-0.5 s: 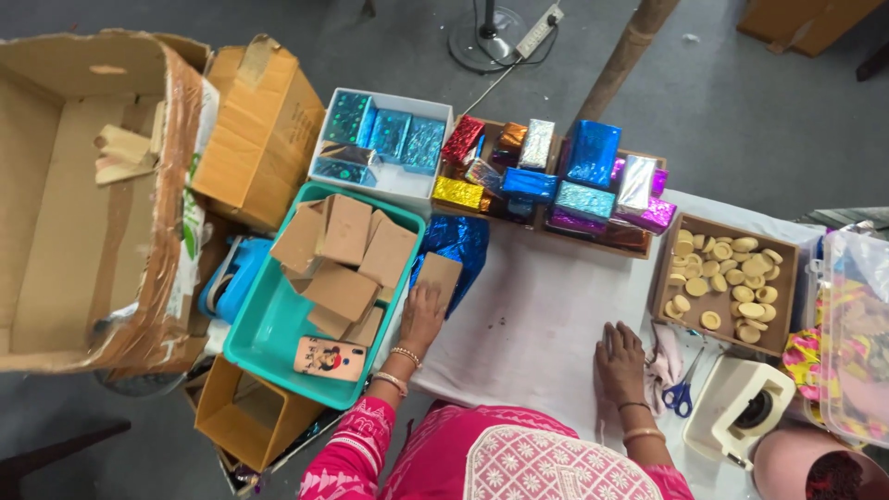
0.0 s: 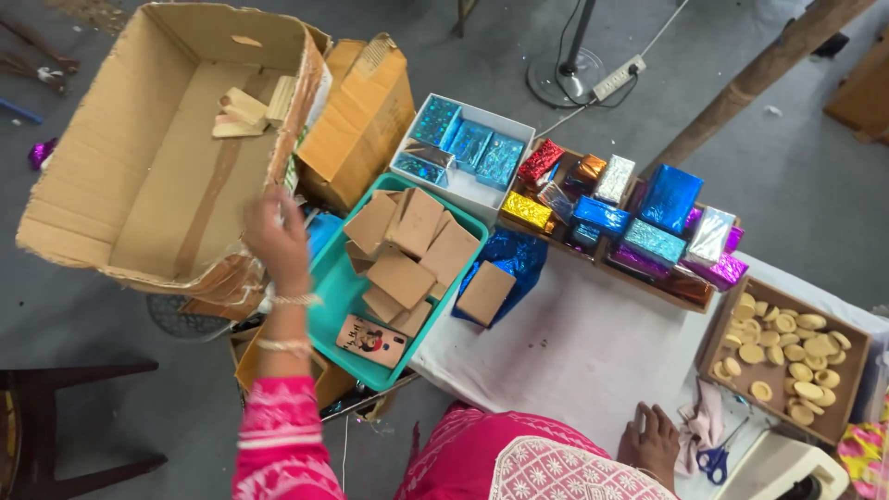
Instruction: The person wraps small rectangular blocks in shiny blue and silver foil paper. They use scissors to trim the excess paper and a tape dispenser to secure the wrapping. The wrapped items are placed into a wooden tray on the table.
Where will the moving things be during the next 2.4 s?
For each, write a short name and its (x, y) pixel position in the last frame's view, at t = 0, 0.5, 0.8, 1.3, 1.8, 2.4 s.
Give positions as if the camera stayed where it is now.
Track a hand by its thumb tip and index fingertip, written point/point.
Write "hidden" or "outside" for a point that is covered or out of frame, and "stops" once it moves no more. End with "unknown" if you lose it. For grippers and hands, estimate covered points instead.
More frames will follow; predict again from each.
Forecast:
left hand: (288, 195)/(285, 192) (292, 233)/(289, 230) (268, 228)/(258, 230) (247, 265)/(235, 260) (261, 189)/(262, 206) (300, 157)/(285, 137)

